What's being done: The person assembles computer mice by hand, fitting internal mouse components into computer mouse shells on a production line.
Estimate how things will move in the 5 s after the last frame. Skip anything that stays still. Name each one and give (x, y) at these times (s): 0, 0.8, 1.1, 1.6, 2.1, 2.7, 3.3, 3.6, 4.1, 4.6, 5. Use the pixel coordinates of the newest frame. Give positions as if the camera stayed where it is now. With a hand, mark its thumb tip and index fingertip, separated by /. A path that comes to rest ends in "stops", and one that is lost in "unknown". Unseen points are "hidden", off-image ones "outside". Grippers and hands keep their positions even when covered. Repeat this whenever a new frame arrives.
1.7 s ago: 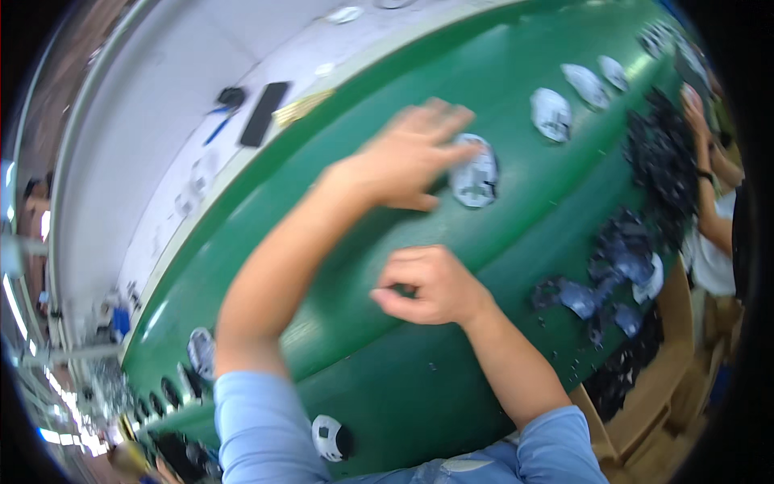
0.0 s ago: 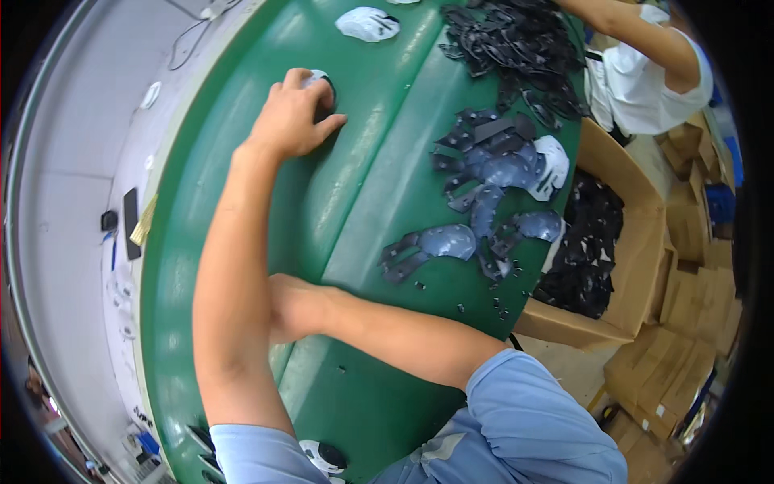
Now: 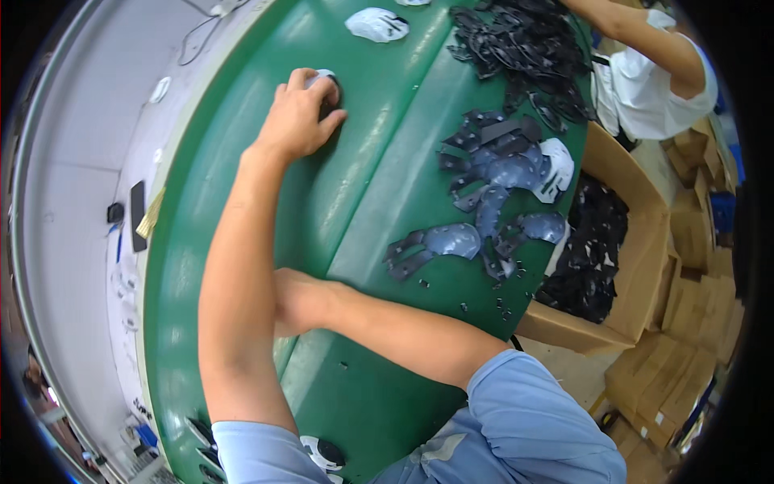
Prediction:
white mouse shell: (323, 88) (342, 375) (335, 367) (322, 416) (389, 440) (379, 447) (381, 461) (383, 472) (379, 453) (380, 459) (385, 453)
black mouse side panel: hidden hidden hidden (607, 233) (386, 431) (390, 445) (389, 458) (395, 466) (382, 437) (384, 445) (386, 444)
left hand: (336, 112)/(327, 90) (363, 376)/(313, 352) (365, 405)/(360, 365) (348, 421)/(300, 392) (346, 436)/(388, 424) (346, 441)/(364, 429) (393, 454)/(364, 450) (395, 456)/(377, 455) (378, 444)/(370, 431) (359, 454)/(354, 440) (370, 455)/(363, 439)
right hand: (254, 328)/(262, 318) (565, 247)/(567, 236) (540, 277)/(539, 269) (607, 229)/(599, 227) (390, 422)/(373, 426) (408, 448)/(372, 438) (401, 461)/(370, 447) (417, 458)/(385, 471) (392, 443)/(370, 439) (402, 451)/(372, 443) (396, 449)/(371, 436)

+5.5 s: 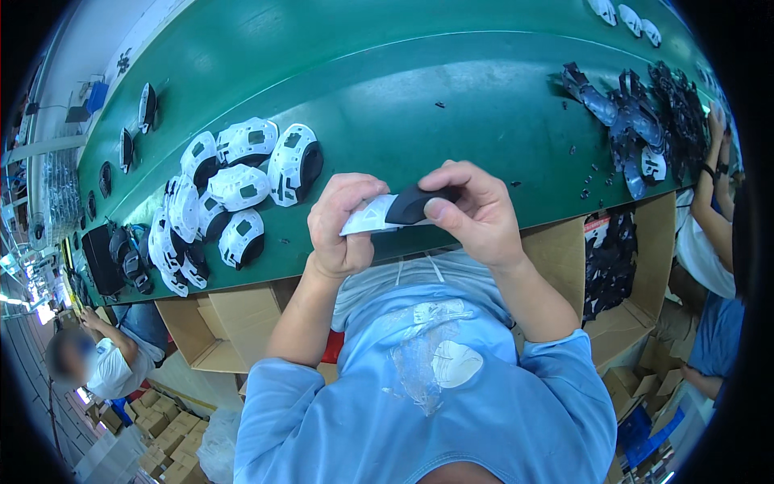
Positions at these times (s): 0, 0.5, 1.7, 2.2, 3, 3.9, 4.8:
white mouse shell: (379, 214) (386, 221) (386, 225) (377, 231) (375, 183) (455, 120) (450, 115)
black mouse side panel: (417, 204) (404, 203) (411, 214) (406, 228) (412, 162) hidden (432, 132)
black mouse top cover: hidden hidden hidden hidden hidden (545, 75) (413, 171)
left hand: (370, 211)/(378, 184) (365, 205)/(378, 178) (365, 217)/(378, 188) (363, 220)/(376, 192) (314, 161)/(365, 137) (470, 168)/(462, 112) (411, 174)/(408, 158)
right hand: (428, 208)/(423, 181) (424, 220)/(411, 189) (429, 225)/(412, 195) (422, 242)/(403, 213) (420, 183)/(420, 156) (565, 102)/(559, 100) (429, 173)/(423, 155)

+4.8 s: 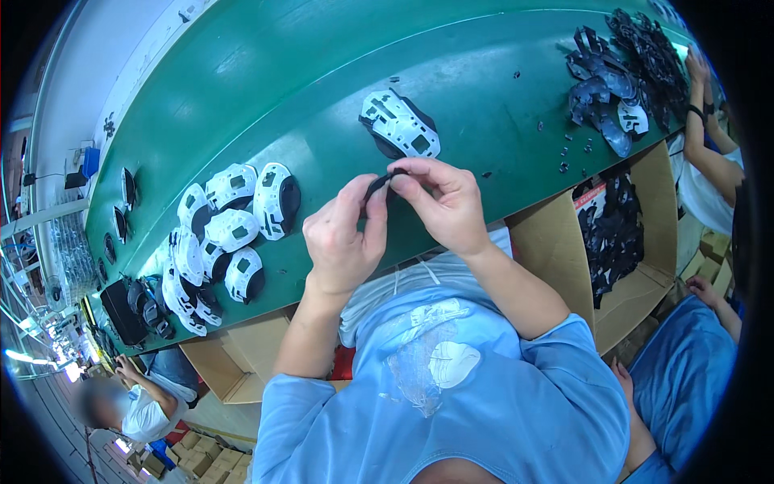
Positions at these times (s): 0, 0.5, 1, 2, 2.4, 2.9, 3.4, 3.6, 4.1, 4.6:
white mouse shell: (400, 125) (400, 125) (400, 125) (400, 125) (412, 126) (354, 148) (346, 188) (330, 199) (342, 209) (334, 207)
black mouse top cover: (383, 185) (407, 211) (373, 293) (388, 279) (384, 280) (399, 290) (361, 220) (355, 226) (356, 206) (331, 205)
left hand: (377, 190)/(371, 175) (381, 186)/(391, 175) (394, 247)/(406, 230) (330, 134)/(328, 117) (408, 149)/(414, 101) (378, 171)/(335, 124) (378, 209)/(339, 162) (368, 214)/(319, 150) (336, 251)/(335, 156) (273, 206)/(327, 146)
right hand: (395, 185)/(387, 169) (427, 174)/(414, 162) (443, 185)/(446, 181) (418, 277)/(415, 245) (402, 309)/(379, 305) (416, 290)/(406, 277) (369, 233)/(362, 195) (359, 267)/(350, 211) (368, 238)/(354, 188) (380, 227)/(373, 208)

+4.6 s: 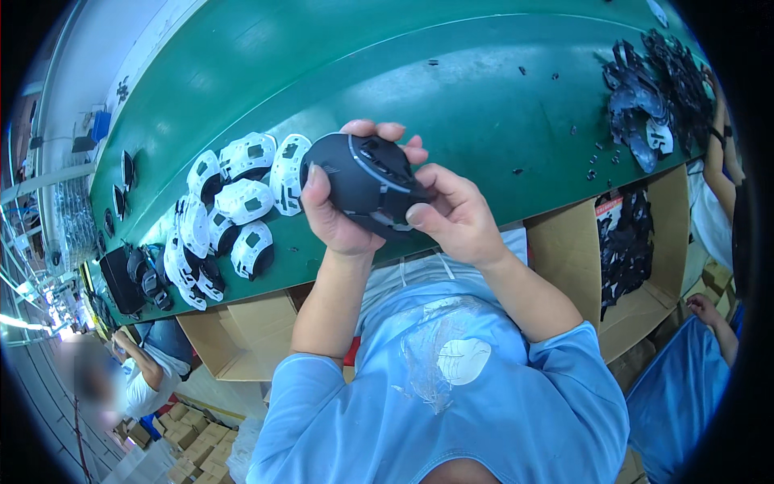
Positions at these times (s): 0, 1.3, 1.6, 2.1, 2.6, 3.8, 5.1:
white mouse shell: (363, 184) (271, 22) (268, 22) (261, 24) (250, 27) stops
black mouse top cover: (360, 181) (271, 21) (268, 22) (261, 23) (250, 27) stops
white mouse shell: hidden outside outside outside (441, 43) (401, 191) (397, 153)
black mouse side panel: hidden hidden hidden hidden (652, 218) (435, 196) (420, 132)
left hand: (297, 175)/(363, 118) outside outside outside (451, 54)/(421, 47) (425, 195)/(409, 163) (360, 135)/(382, 116)
right hand: (409, 211)/(402, 191) (558, 185)/(554, 156) (637, 221)/(631, 215) (580, 230)/(592, 236) (653, 224)/(651, 218) (445, 216)/(429, 156) (424, 149)/(422, 128)

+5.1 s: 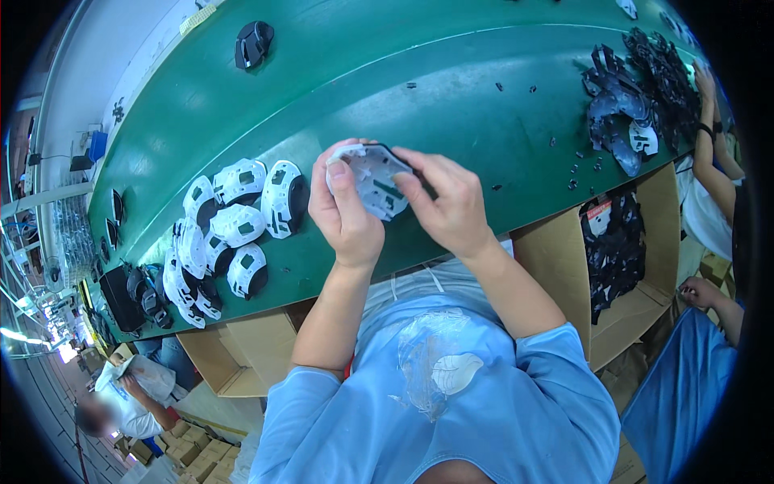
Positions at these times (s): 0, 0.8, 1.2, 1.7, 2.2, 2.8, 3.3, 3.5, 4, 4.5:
white mouse shell: (373, 180) (393, 119) (380, 122) (380, 122) (380, 122) (380, 122) (380, 122) (380, 122) (392, 147) (386, 193)
black mouse side panel: (397, 156) (383, 149) (376, 145) (376, 145) (376, 145) (376, 145) (376, 145) (376, 145) hidden hidden
black mouse top cover: hidden (617, 134) (560, 156) (425, 200) (402, 170) (411, 227) (424, 246) (452, 204) (443, 170) (422, 173)
left hand: (339, 163)/(360, 142) (420, 167)/(417, 121) (518, 215)/(533, 159) (414, 200)/(419, 211) (397, 177)/(389, 196) (397, 189)/(397, 226) (436, 206)/(458, 202) (403, 176)/(427, 158) (427, 172)/(387, 128) (377, 189)/(369, 138)
right hand: (403, 172)/(399, 152) (609, 159)/(622, 142) (594, 188)/(591, 177) (432, 202)/(428, 181) (419, 176)/(420, 162) (431, 205)/(417, 192) (430, 266)/(413, 207) (466, 224)/(464, 158) (496, 171)/(448, 133) (466, 191)/(455, 137)

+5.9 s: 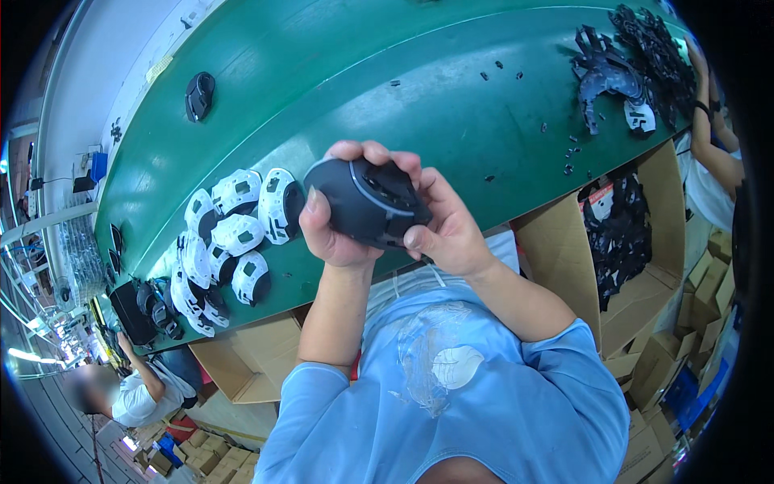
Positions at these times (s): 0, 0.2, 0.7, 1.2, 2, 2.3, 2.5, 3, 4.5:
white mouse shell: (365, 202) (369, 192) (322, 321) (255, 56) stops
black mouse top cover: (364, 200) (367, 189) (315, 322) (255, 55) stops
white mouse shell: outside outside outside outside (423, 9) (385, 17) (396, 78) (398, 193) (334, 201)
black mouse side panel: hidden hidden hidden hidden (639, 201) (548, 177) (476, 118) (447, 154) (380, 189)
left hand: (304, 203)/(349, 148) (309, 187)/(347, 135) (342, 300)/(316, 271) (224, 35)/(212, 47) (414, 41)/(407, 0) (389, 37)/(357, 11) (380, 58)/(372, 62) (385, 224)/(384, 180) (344, 203)/(335, 177)
right hand: (412, 234)/(400, 182) (389, 239)/(407, 164) (350, 337)/(347, 272) (558, 166)/(559, 151) (640, 202)/(635, 196) (551, 178)/(545, 160) (487, 121)/(479, 102) (468, 149)/(447, 131) (390, 206)/(379, 171)

